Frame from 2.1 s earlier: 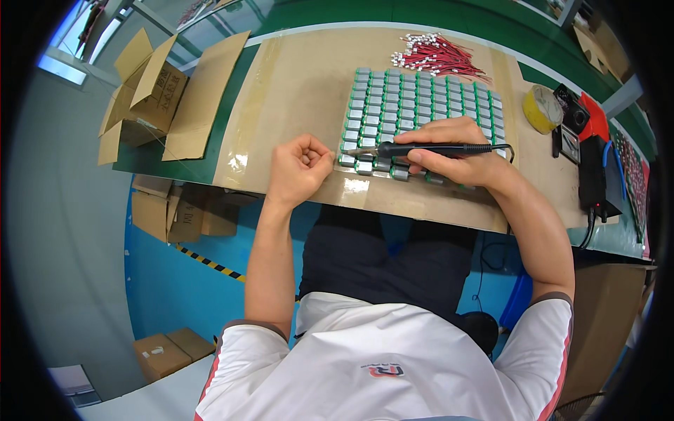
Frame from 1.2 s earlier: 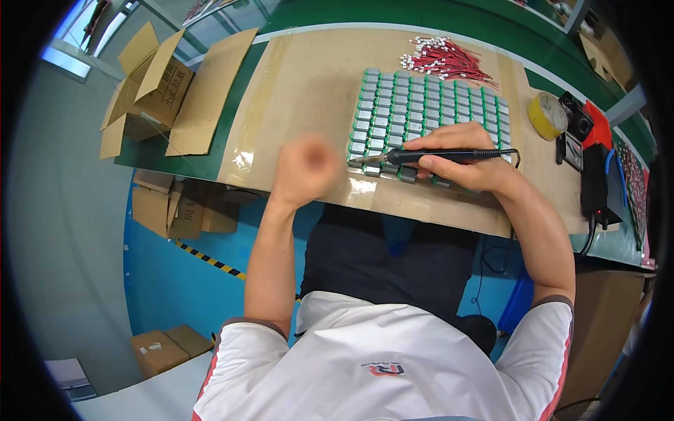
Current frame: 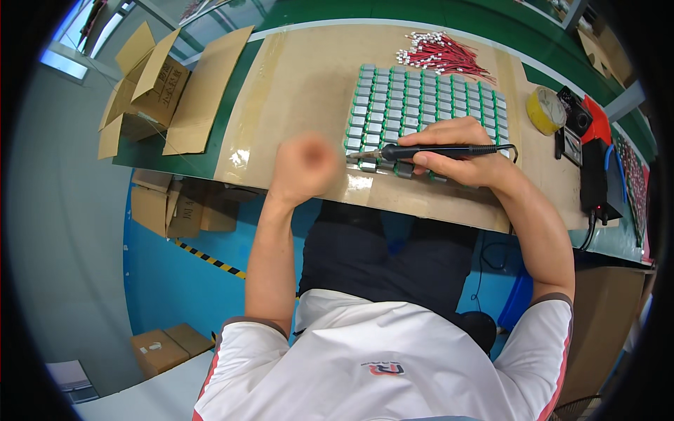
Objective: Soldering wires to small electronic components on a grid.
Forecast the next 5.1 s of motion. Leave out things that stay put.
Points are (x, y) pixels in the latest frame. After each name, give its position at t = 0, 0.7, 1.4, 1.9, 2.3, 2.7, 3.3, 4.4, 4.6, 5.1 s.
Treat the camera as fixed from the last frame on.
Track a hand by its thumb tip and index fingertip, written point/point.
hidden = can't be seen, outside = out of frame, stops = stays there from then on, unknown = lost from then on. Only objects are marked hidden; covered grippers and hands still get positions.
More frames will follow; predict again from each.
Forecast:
black soldering iron: (422, 152) (431, 137) (442, 114) (472, 99) (500, 46) (458, 61) (445, 77) stops
thin solder wire: hidden (327, 156) hidden hidden (335, 25) (357, 63) (358, 77) stops
right hand: (421, 160)/(405, 144) (428, 144)/(414, 123) (441, 120)/(431, 98) (466, 98)/(455, 79) (501, 46)/(486, 34) (465, 55)/(449, 51) (452, 78)/(437, 67) (443, 78)/(431, 68) stops

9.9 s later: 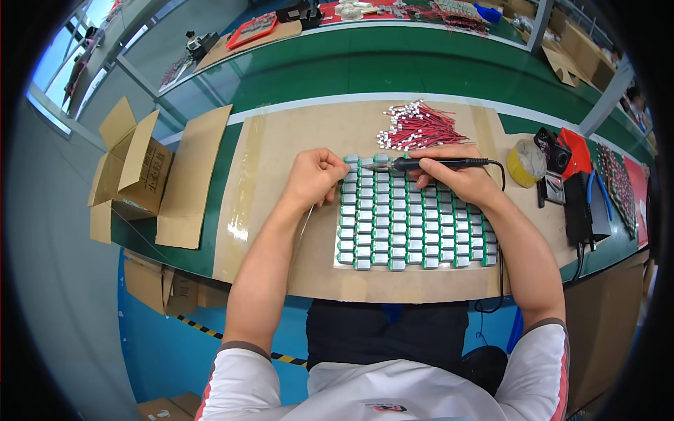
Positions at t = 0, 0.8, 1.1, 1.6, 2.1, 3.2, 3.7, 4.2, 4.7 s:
thin solder wire: (347, 168) (348, 166) (345, 162) (347, 175) (348, 176) (352, 176) (334, 147) (405, 172) (421, 178)
left hand: (346, 168)/(342, 172) (349, 164)/(344, 170) (346, 158)/(338, 165) (348, 173)/(342, 175) (348, 174)/(343, 176) (353, 174)/(346, 178) (334, 147)/(328, 155) (402, 177)/(397, 181) (405, 166)/(395, 168)
right hand: (424, 165)/(412, 155) (425, 163)/(413, 155) (426, 163)/(414, 155) (426, 167)/(414, 159) (425, 168)/(413, 160) (425, 168)/(413, 159) (432, 158)/(416, 149) (422, 182)/(421, 167) (434, 186)/(434, 177)

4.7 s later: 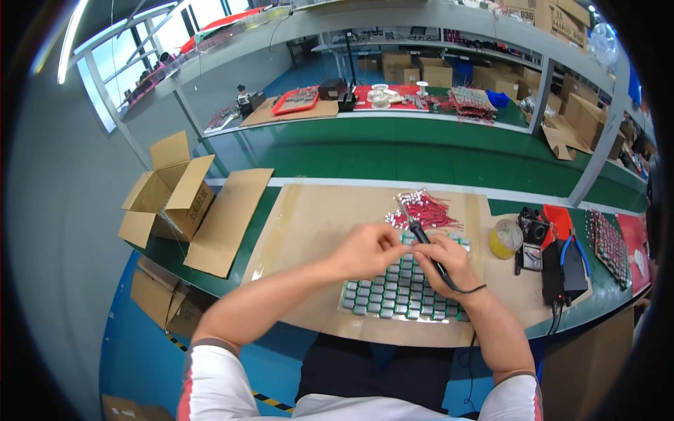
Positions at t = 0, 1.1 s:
black soldering iron: (423, 238) (437, 243)
left hand: (400, 239)/(394, 240) (221, 20)/(220, 27)

